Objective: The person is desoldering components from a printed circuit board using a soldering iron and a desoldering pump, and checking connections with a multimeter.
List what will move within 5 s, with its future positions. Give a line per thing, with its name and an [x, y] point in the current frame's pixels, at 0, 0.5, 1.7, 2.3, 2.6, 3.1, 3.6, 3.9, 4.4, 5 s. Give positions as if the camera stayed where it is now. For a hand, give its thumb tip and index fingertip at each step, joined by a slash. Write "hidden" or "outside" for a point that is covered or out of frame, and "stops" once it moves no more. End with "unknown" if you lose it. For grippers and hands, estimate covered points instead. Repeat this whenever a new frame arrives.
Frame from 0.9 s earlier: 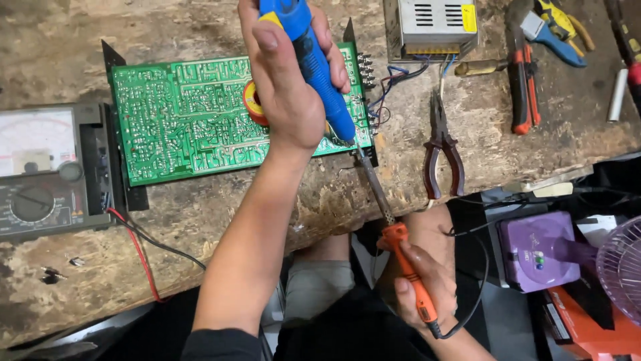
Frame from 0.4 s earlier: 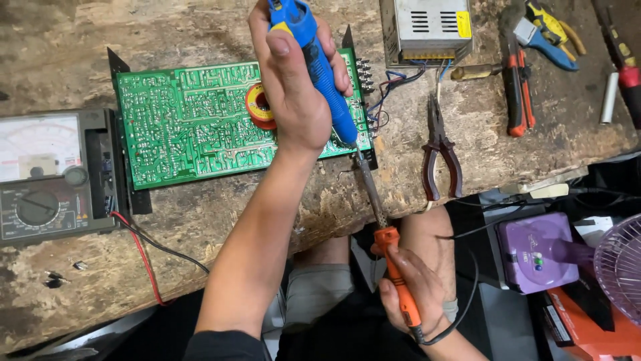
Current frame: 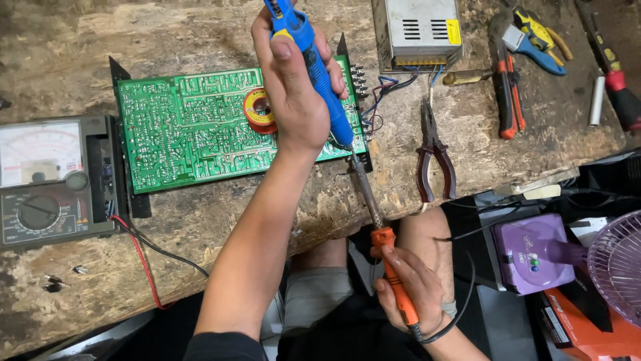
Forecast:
blue desoldering pump: [311, 62] [343, 62] [245, 39] [377, 341] [394, 359] [249, 63] [296, 71] [300, 69] [308, 65] [340, 65]
orange-handled soldering iron: [384, 239] [385, 238] [430, 266] [536, 293] [451, 337] [412, 266] [387, 252] stops
left hand: [280, 45]/[297, 14] [322, 10]/outside [200, 30]/outside [377, 358]/[388, 331] [401, 360]/[409, 321] [206, 62]/[274, 16] [257, 52]/[293, 31] [262, 55]/[292, 16] [271, 48]/[302, 16] [323, 33]/[343, 18]
right hand: [382, 280]/[387, 249] [384, 279]/[388, 248] [422, 319]/[435, 283] outside/[545, 308] outside/[471, 344] [419, 316]/[419, 272] [390, 297]/[393, 263] [383, 297]/[388, 263] stops

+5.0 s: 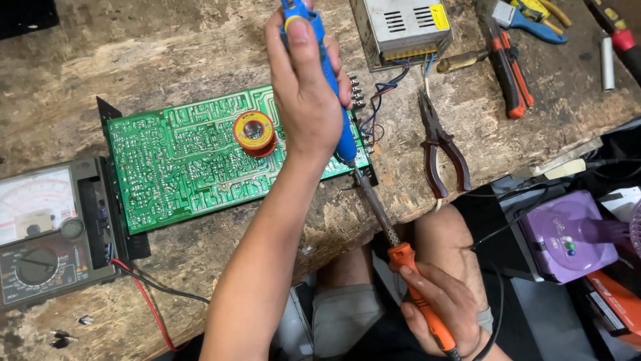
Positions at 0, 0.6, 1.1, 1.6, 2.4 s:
blue desoldering pump: [322, 62] [243, 68] [408, 342] [360, 300] [255, 93]
orange-handled soldering iron: [402, 257] [461, 273] [523, 288] [493, 251] [412, 249]
left hand: [297, 29]/[317, 12] [188, 54]/[240, 1] [412, 347]/[418, 321] outside/[367, 287] [211, 95]/[230, 40]
right hand: [408, 304]/[408, 270] [489, 342]/[483, 294] outside/[527, 306] [518, 318]/[516, 266] [429, 298]/[424, 263]

